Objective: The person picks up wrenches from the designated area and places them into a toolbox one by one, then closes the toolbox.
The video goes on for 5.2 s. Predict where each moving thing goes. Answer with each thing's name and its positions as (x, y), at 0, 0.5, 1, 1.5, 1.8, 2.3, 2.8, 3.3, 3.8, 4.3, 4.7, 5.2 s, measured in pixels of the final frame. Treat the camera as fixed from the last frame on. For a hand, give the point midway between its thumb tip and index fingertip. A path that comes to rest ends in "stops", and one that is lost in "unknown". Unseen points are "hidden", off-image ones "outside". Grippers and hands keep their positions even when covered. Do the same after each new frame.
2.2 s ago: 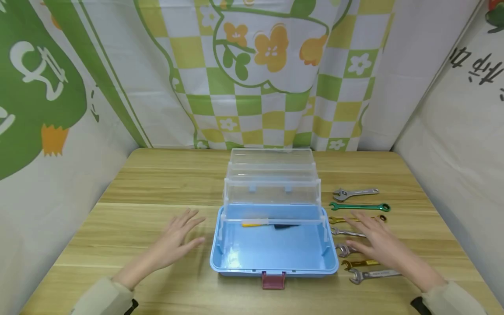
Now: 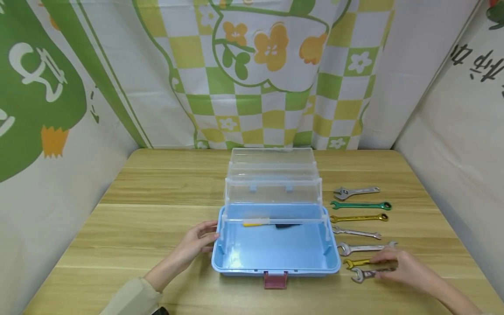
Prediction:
silver double open-end wrench: (380, 273) (379, 272) (379, 272) (379, 272) (379, 274) (378, 263) (374, 241) (363, 219) (339, 206) (315, 197) (296, 196) (281, 199)
right hand: (361, 266) (359, 271) (359, 271) (360, 270) (363, 271) (363, 261) (358, 239) (347, 216) (323, 204) (298, 196) (280, 196) (265, 198)

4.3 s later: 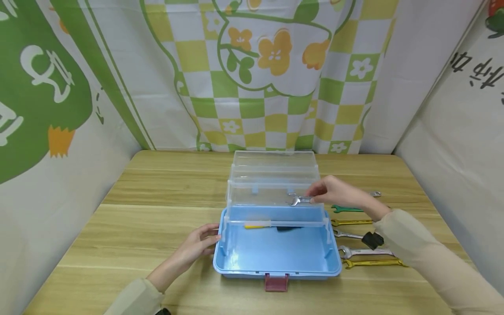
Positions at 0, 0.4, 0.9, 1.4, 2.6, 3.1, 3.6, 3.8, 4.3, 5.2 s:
silver double open-end wrench: (317, 199) (298, 199) (283, 201) (277, 203) (279, 201) (278, 199) stops
right hand: (299, 198) (282, 198) (267, 200) (262, 203) (270, 203) (273, 200) (274, 198) (274, 199) (289, 204) (332, 223)

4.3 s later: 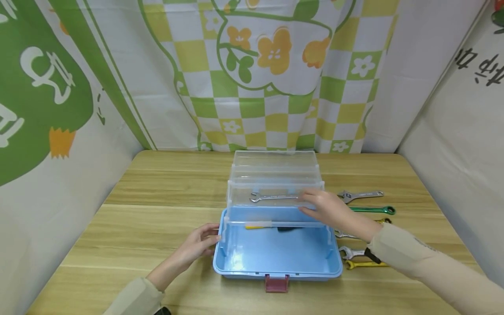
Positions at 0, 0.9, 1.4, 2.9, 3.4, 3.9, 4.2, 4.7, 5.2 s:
gold ratcheting combination wrench: (377, 264) (377, 264) (377, 264) (377, 263) (377, 264) (376, 265) (376, 265) (375, 260) (373, 251)
right hand: (289, 205) (333, 224) (350, 237) (355, 262) (356, 263) (356, 262) (358, 263) (359, 261) (356, 251)

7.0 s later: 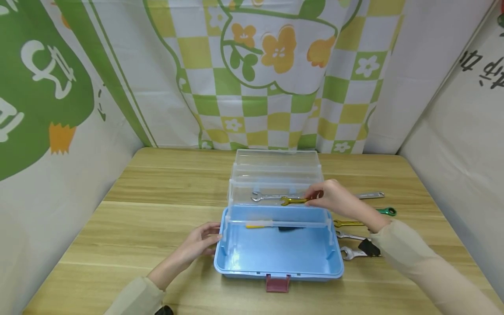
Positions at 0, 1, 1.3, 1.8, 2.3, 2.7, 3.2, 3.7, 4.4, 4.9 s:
gold ratcheting combination wrench: (312, 200) (279, 202) (275, 204) stops
right hand: (297, 202) (263, 204) (260, 206) (257, 207) (255, 206) (257, 205) (257, 204) (257, 204) (263, 204) (276, 211)

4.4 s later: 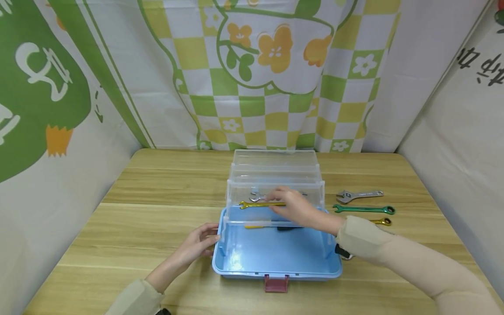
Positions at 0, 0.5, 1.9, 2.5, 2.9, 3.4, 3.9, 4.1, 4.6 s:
large silver open-end wrench: (349, 256) (349, 256) (349, 256) (349, 256) (349, 256) (368, 250) stops
right hand: (260, 204) (273, 211) (333, 228) (346, 238) (348, 245) (348, 249) stops

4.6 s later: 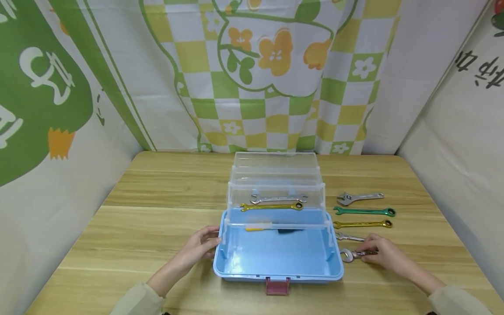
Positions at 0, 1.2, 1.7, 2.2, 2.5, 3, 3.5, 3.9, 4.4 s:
large silver open-end wrench: (372, 253) (373, 254) (376, 244) (371, 231) (363, 221) (343, 210) (319, 203) (303, 202) (290, 205)
right hand: (347, 253) (352, 251) (355, 241) (352, 227) (344, 218) (322, 207) (298, 200) (283, 199) (270, 203)

